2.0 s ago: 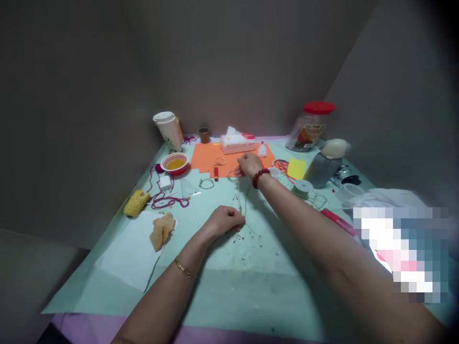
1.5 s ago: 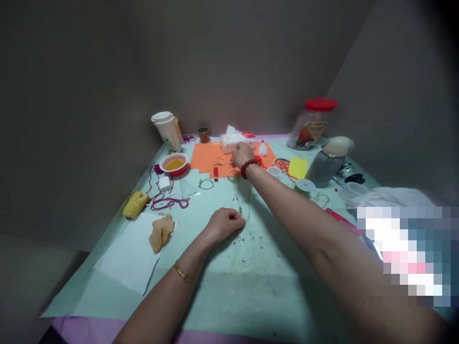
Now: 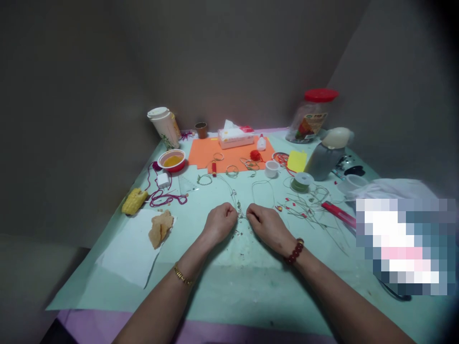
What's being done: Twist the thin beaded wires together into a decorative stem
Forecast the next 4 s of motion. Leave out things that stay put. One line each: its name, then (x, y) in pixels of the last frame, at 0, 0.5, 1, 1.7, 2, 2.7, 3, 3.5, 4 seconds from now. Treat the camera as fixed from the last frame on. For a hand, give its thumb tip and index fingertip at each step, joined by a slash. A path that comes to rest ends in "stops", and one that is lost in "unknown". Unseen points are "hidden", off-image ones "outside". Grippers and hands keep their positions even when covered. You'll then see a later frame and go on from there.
left hand: (234, 214)/(234, 219) (229, 217)/(231, 222) (239, 217)/(240, 220) (236, 216)/(242, 217) (237, 216)/(239, 221) (238, 213)/(240, 221) (242, 213)/(237, 218) stops
right hand: (251, 214)/(249, 222) (250, 215)/(246, 219) (248, 215)/(246, 219) (250, 216)/(245, 217) (257, 214)/(253, 217) (242, 224)/(245, 231) (244, 230)/(246, 237) (258, 289)/(260, 303) (244, 217)/(241, 216)

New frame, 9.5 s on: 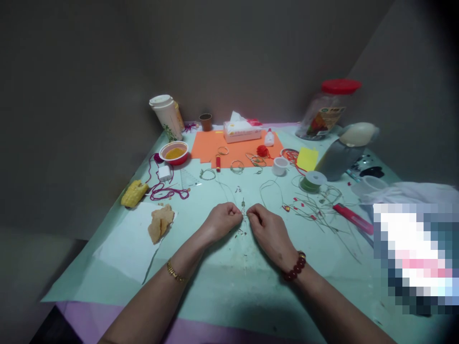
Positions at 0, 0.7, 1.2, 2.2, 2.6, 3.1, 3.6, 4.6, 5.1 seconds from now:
right hand: (252, 214)/(248, 217) (249, 216)/(249, 222) (249, 216)/(249, 223) (250, 215)/(250, 221) (249, 214)/(250, 222) (246, 212)/(250, 221) stops

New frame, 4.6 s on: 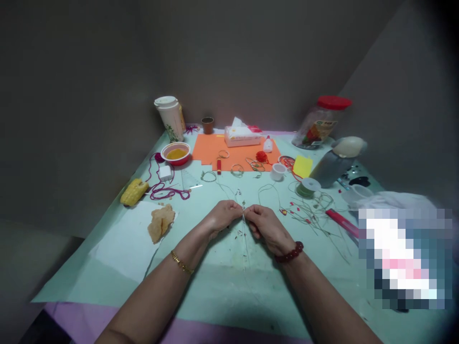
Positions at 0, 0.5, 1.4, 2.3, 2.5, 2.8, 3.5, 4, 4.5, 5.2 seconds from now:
thin green beaded wire strands: (244, 212) (244, 211) (244, 212) (244, 221) (243, 219) (240, 221) (241, 224) (245, 220) stops
right hand: (244, 214)/(248, 218) (244, 214)/(250, 220) (249, 212)/(253, 221) (249, 232)/(250, 239) (241, 231)/(246, 242) (234, 233)/(234, 238) (241, 235)/(237, 246) (249, 226)/(249, 230) (245, 227)/(241, 235) (245, 228)/(239, 235)

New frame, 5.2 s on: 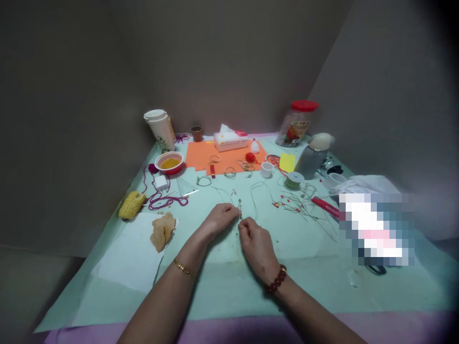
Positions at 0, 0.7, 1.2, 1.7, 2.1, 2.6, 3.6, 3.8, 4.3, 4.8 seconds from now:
right hand: (244, 223)/(239, 231) (243, 212)/(244, 216) stops

